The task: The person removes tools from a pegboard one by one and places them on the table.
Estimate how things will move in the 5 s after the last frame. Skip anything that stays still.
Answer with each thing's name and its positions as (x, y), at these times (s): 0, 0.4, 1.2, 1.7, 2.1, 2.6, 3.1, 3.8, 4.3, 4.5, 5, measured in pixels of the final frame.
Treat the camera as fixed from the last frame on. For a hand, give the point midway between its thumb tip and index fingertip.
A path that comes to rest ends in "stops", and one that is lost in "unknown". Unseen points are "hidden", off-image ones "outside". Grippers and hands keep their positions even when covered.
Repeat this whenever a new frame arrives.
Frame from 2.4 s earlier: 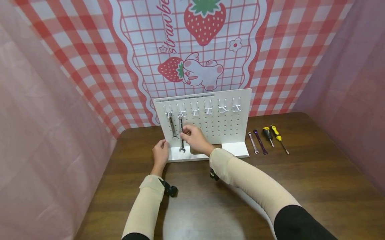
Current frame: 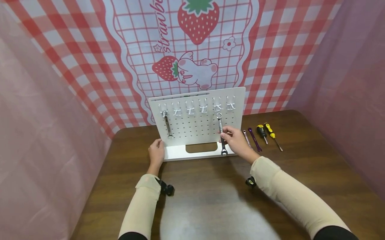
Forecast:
large silver combination wrench: (221, 135) (236, 133) (270, 126) (277, 127) (282, 132) (281, 134) stops
right hand: (223, 133) (238, 131) (270, 123) (277, 125) (284, 130) (285, 132) (284, 133) (284, 135) (280, 119) (270, 113) (221, 125)

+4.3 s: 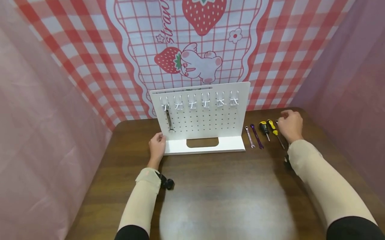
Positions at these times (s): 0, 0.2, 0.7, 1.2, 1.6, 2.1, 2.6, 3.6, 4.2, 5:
silver combination wrench: (168, 119) (168, 119) (168, 119) (168, 119) (168, 119) (166, 119) (168, 124) (187, 129) (245, 125) (288, 127)
right hand: (284, 117) (275, 110) (224, 122) (188, 121) (178, 119) (172, 120) (170, 127) (190, 131) (245, 125) (288, 126)

